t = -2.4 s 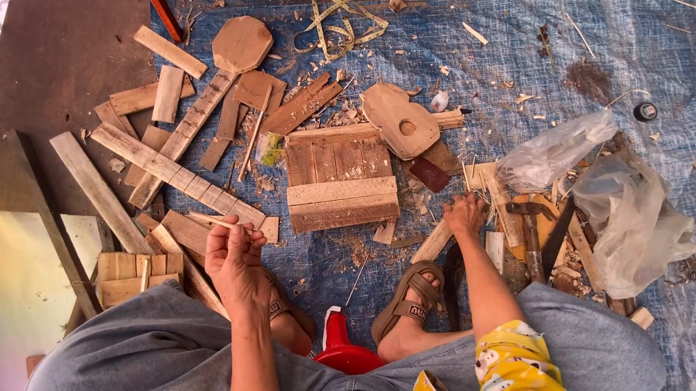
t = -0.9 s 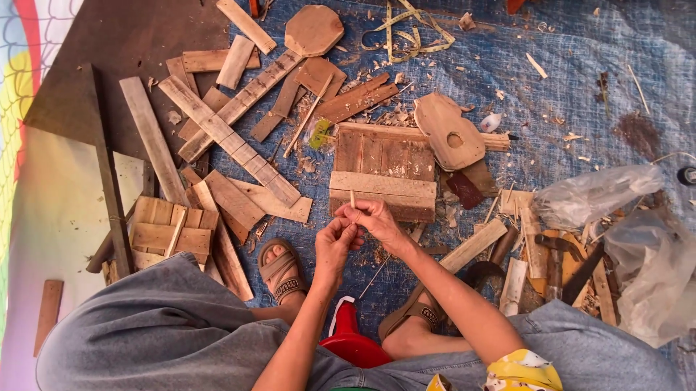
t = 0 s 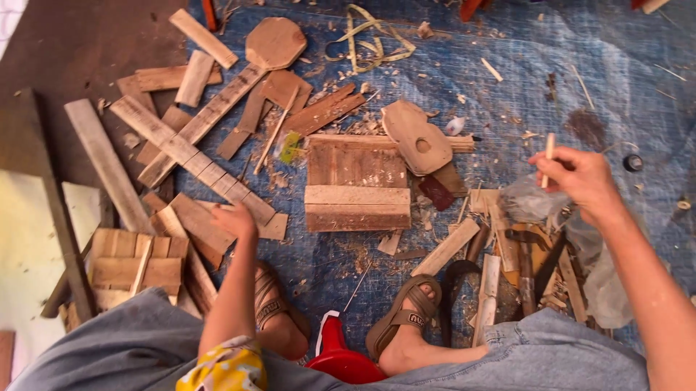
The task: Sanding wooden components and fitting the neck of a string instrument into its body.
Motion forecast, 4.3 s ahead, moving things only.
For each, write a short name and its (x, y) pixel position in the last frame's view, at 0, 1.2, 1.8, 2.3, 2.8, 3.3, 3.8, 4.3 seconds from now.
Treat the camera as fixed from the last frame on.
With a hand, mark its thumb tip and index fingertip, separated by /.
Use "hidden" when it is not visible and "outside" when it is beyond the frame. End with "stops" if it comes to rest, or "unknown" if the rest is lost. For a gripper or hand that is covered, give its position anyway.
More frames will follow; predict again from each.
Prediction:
small thin wooden stick: (548, 160) (548, 161) (464, 197) (450, 213) (410, 186) (403, 186) (488, 151) (522, 158)
wooden neck plank with fret lines: (193, 161) (232, 144) (307, 151) (358, 181) (394, 194) (358, 191) (254, 206) (297, 191)
left hand: (235, 201)/(219, 204) (274, 166)/(270, 158) (387, 195)/(374, 184) (366, 182)/(343, 156) (398, 208)/(388, 180) (362, 192)/(351, 170) (224, 212)/(229, 204) (284, 191)/(281, 187)
right hand: (539, 163)/(534, 158) (542, 170)/(538, 157) (465, 212)/(462, 214) (458, 224)/(454, 227) (429, 190)/(429, 183) (420, 187)/(421, 184) (513, 150)/(520, 149) (531, 139)/(526, 120)

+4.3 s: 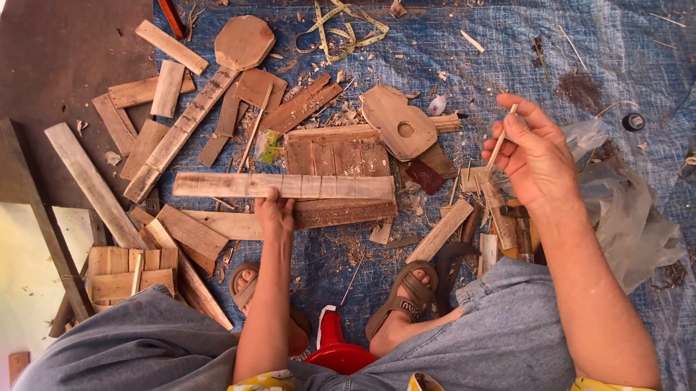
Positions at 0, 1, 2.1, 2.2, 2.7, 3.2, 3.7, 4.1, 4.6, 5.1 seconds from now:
small thin wooden stick: (501, 138) (560, 122) (513, 123) (515, 120) (525, 114) (514, 132) (509, 137) (503, 140) (493, 139) (489, 137)
wooden neck plank with fret lines: (284, 187) (307, 187) stops
guitar-shaped wooden body with sound hole: (399, 122) (399, 122) (403, 119) (405, 114) (353, 141) (323, 189) (326, 188) (324, 190) (323, 187) (328, 191)
left hand: (271, 187)/(268, 183) (347, 119)/(340, 114) (384, 99)/(377, 103) (386, 93)/(380, 97) (314, 147)/(310, 147) (290, 202)/(286, 204) (297, 202)/(297, 201) (288, 203)/(292, 205) (281, 203)/(277, 209) (17, 167)/outside
right hand: (508, 118)/(503, 97) (576, 106)/(573, 102) (523, 106)/(516, 109) (523, 103)/(515, 105) (536, 91)/(533, 89) (525, 109)/(526, 108) (518, 118)/(520, 113) (511, 122)/(516, 110) (502, 120)/(504, 111) (495, 122)/(500, 110)

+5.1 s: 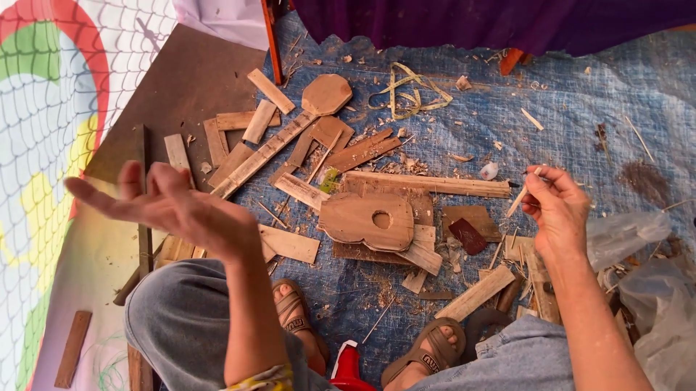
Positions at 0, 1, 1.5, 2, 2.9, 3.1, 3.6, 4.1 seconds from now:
small thin wooden stick: (523, 192) (408, 221) (428, 272) hidden hidden hidden (403, 229) (390, 226)
wooden neck plank with fret lines: (358, 224) (358, 224) (358, 224) (338, 208) (416, 187) (451, 200) (456, 213) (456, 213)
guitar-shaped wooden body with sound hole: (367, 220) (359, 215) (358, 214) (337, 195) (347, 206) (358, 213) (360, 216) (358, 220)
left hand: (163, 162)/(70, 188) (324, 221)/(312, 220) (321, 224)/(311, 221) (301, 217)/(288, 216) (310, 223)/(297, 221) (323, 225)/(311, 222) (326, 227)/(312, 224) (358, 235)/(360, 225)
right hand: (529, 179)/(535, 169) (411, 204)/(413, 202) (415, 260)/(417, 257) (369, 261)/(371, 262) (443, 239)/(445, 238) (465, 245)/(467, 246) (405, 212)/(407, 206) (392, 209)/(392, 205)

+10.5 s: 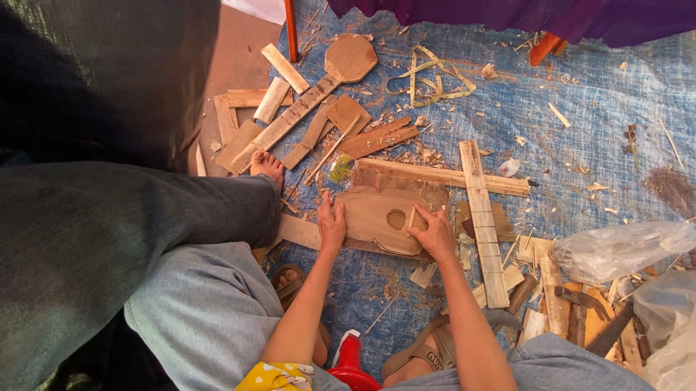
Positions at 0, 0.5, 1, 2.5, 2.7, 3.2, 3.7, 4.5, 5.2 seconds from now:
small thin wooden stick: (411, 218) (410, 219) (410, 220) (487, 240) (488, 231) (481, 233) (481, 222) (482, 225) (495, 228)
guitar-shaped wooden body with sound hole: (381, 218) (380, 219) (379, 218) (455, 239) (455, 231) (448, 234) (448, 223) (450, 228) (470, 227)
rectangular block of wooden slats: (396, 214) (396, 214) (394, 217) (460, 236) (460, 220) stops
left hand: (342, 206)/(329, 190) (346, 210)/(335, 191) (349, 209)/(331, 193) (418, 251)/(421, 218) (269, 235)/(270, 227) (265, 152)/(266, 154) (266, 257)/(271, 259) (241, 328)/(221, 309) (444, 205)/(434, 191)
right hand: (407, 230)/(414, 205) (407, 231)/(414, 206) (403, 231)/(415, 203) (481, 250)/(495, 227) (482, 243)/(497, 219) (473, 247)/(491, 222) (475, 234)/(490, 212) (472, 237)/(489, 214) (490, 235)/(502, 215)

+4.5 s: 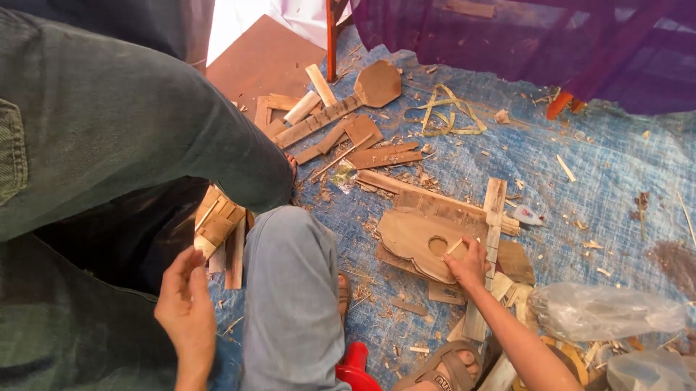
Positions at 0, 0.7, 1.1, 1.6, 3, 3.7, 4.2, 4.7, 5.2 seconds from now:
small thin wooden stick: (454, 247) (467, 253) (462, 248) stops
guitar-shaped wooden body with sound hole: (424, 243) (441, 246) (431, 243) (432, 243) (435, 241) (434, 235) stops
left hand: (204, 269)/(191, 249) (419, 220)/(413, 206) (398, 220)/(391, 215) (398, 221)/(394, 216) (446, 222)/(454, 207) (451, 261)/(454, 247) (453, 256)/(456, 241) (459, 255)/(451, 246) (461, 256)/(451, 247)
right hand: (443, 255)/(463, 238) (461, 258)/(476, 242) (456, 255)/(470, 238) (455, 261)/(467, 237) (457, 259)/(468, 234) (457, 258)/(469, 233) (454, 260)/(467, 235) (456, 261)/(468, 237) (467, 241)/(496, 236)

